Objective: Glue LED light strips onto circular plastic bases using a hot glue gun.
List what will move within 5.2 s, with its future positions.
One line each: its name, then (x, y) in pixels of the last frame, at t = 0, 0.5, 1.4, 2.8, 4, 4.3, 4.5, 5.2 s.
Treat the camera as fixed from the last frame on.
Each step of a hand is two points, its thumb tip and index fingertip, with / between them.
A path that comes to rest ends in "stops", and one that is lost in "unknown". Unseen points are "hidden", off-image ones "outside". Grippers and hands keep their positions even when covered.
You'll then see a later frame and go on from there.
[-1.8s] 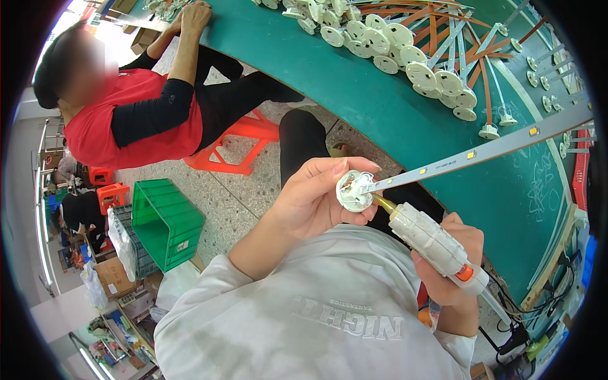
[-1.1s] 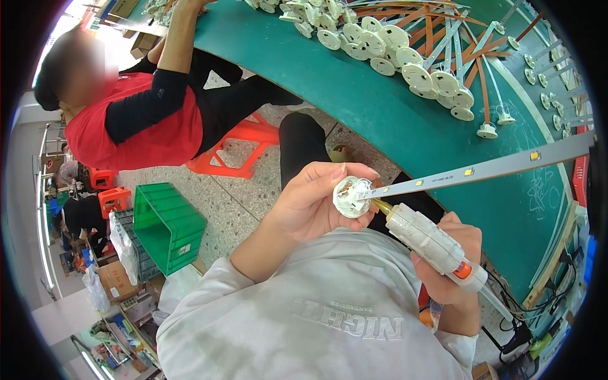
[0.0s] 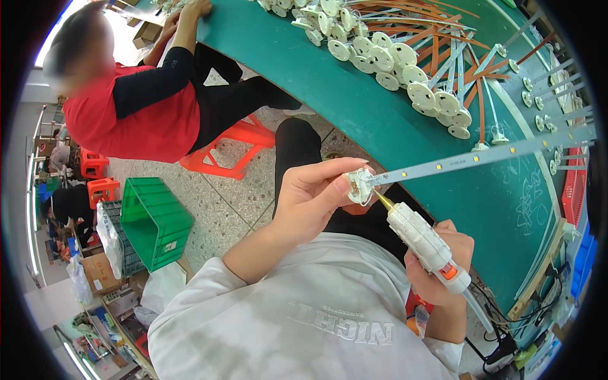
white hot glue gun: (424, 243) (499, 217) (527, 226) stops
LED strip on round white base: (470, 160) (469, 119) (545, 184) (583, 166) hidden hidden hidden hidden
left hand: (341, 181)/(363, 159) (338, 168)/(360, 150) (431, 178)/(444, 138) (269, 153)/(253, 167) (430, 124)/(433, 93) (443, 113)/(449, 73) (413, 93)/(404, 60) (341, 60)/(329, 56)
right hand: (414, 262)/(413, 255) (485, 229)/(489, 237) (485, 185)/(490, 166) (556, 159)/(556, 162) (446, 73)/(464, 91) (478, 77)/(487, 88) (443, 25)/(451, 32) outside

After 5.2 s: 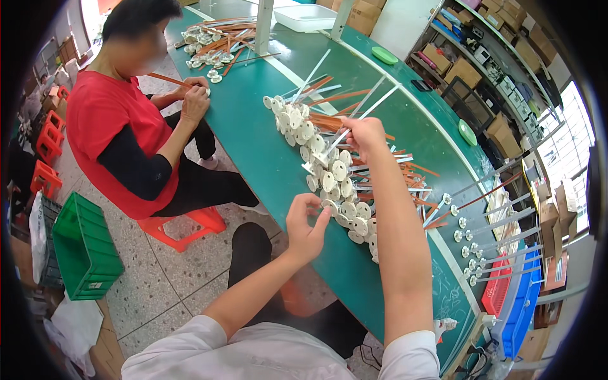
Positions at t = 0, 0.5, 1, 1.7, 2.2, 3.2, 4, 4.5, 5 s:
white hot glue gun: (444, 327) (444, 327) (444, 327) (444, 327) (444, 327) (449, 351) (392, 351) stops
LED strip on round white base: (352, 127) (408, 179) (466, 296) (440, 313) (440, 316) (446, 322) (439, 322) stops
left hand: (326, 208)/(318, 202) (327, 212)/(322, 204) (382, 306)/(394, 293) (384, 314)/(396, 301) (386, 313)/(403, 300) stops
right hand: (342, 118)/(341, 125) (400, 167)/(396, 174) (434, 283)/(443, 268) (429, 334)/(447, 325) (392, 318)/(400, 312) (428, 355)/(439, 344) (379, 353)/(381, 350) (378, 347)/(382, 348) (381, 346)/(385, 347)

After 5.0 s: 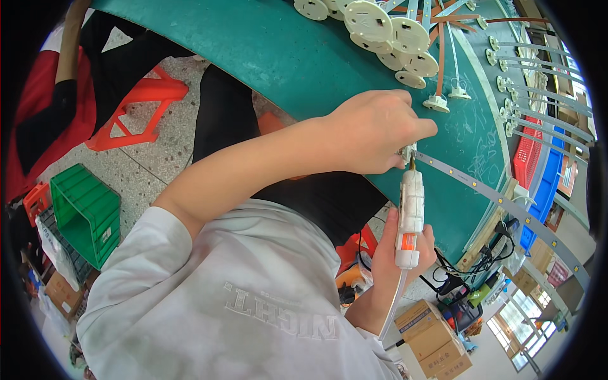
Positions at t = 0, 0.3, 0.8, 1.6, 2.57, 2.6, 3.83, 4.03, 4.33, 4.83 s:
white hot glue gun: (410, 217) (410, 217) (408, 218) (403, 211) (403, 205) (403, 205) (403, 209) (400, 208) (402, 208) (408, 208)
LED strip on round white base: (494, 195) (493, 194) (491, 192) (491, 184) (492, 174) (491, 176) (492, 188) stops
left hand: (393, 157)/(422, 134) (394, 157)/(419, 135) (397, 155)/(421, 135) (395, 151)/(437, 140) (394, 158)/(437, 144) (394, 158)/(436, 144) (392, 158)/(433, 137) stops
right hand: (394, 211)/(401, 212) (393, 210)/(401, 213) (392, 214)/(398, 219) (389, 210)/(390, 221) stops

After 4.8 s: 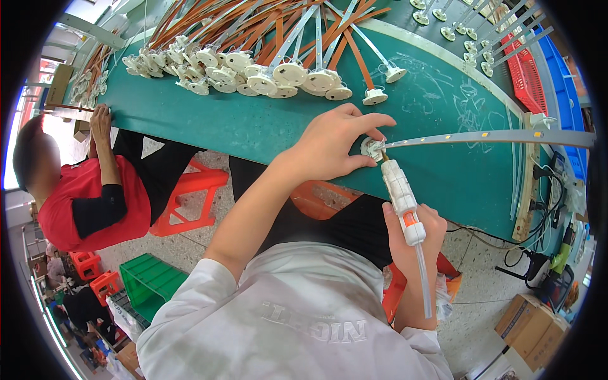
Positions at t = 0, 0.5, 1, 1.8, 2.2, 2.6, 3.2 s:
white hot glue gun: (402, 199) (404, 200) (433, 190) (456, 141) stops
LED strip on round white base: (478, 137) (477, 137) (433, 119) (471, 133) (522, 155) (508, 27) (502, 22)
left hand: (369, 162)/(392, 123) (368, 163)/(392, 121) (369, 163)/(391, 122) (372, 164)/(387, 122) (373, 176)/(397, 121) (369, 164)/(377, 152) (376, 173)/(373, 159)
right hand: (388, 207)/(398, 217) (388, 208)/(399, 218) (421, 195)/(428, 200) (393, 162)/(415, 135) (434, 141)/(435, 136) (469, 37)/(475, 39) (465, 40)/(475, 46)

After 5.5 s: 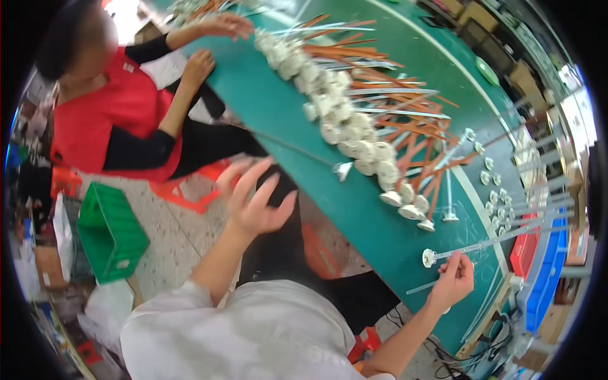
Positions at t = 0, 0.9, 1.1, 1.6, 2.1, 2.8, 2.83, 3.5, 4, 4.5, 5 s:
white hot glue gun: (459, 277) (459, 277) (459, 277) (459, 277) (459, 277) (454, 278) (454, 278) (441, 295) (435, 291) stops
LED strip on round white base: (485, 244) (482, 226) (480, 229) (461, 223) (487, 247) (482, 252) (482, 252) (477, 252) (477, 254) (479, 253) (480, 251)
LED strip on round white base: (299, 152) (295, 135) (286, 115) (394, 93) hidden hidden hidden hidden hidden hidden hidden
left hand: (299, 183)/(282, 172) (343, 184)/(336, 169) (322, 197)/(324, 173) (364, 123)/(377, 111) (417, 256)/(430, 242) (414, 252)/(426, 238) stops
right hand: (457, 251)/(454, 252) (448, 234)/(445, 236) (448, 237)/(444, 240) (444, 234)/(445, 235) (440, 249)/(442, 247) (442, 295)/(458, 284) (443, 295)/(460, 284) (429, 311)/(437, 288) (422, 304)/(429, 284) (416, 286)/(420, 292) (418, 288)/(420, 302)

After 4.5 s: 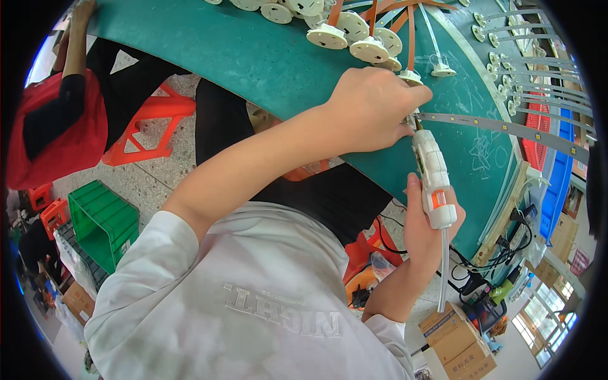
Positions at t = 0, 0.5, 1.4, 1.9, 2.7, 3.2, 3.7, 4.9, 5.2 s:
LED strip on round white base: (498, 126) (499, 124) (497, 119) (496, 116) (484, 95) (478, 91) (472, 86) (458, 78) (457, 76)
right hand: (413, 174)/(419, 182) (415, 177)/(422, 197) (413, 173)/(418, 186) (414, 178)/(417, 191) (408, 177)/(411, 186) (412, 178)/(413, 185) (408, 179)/(408, 184) stops

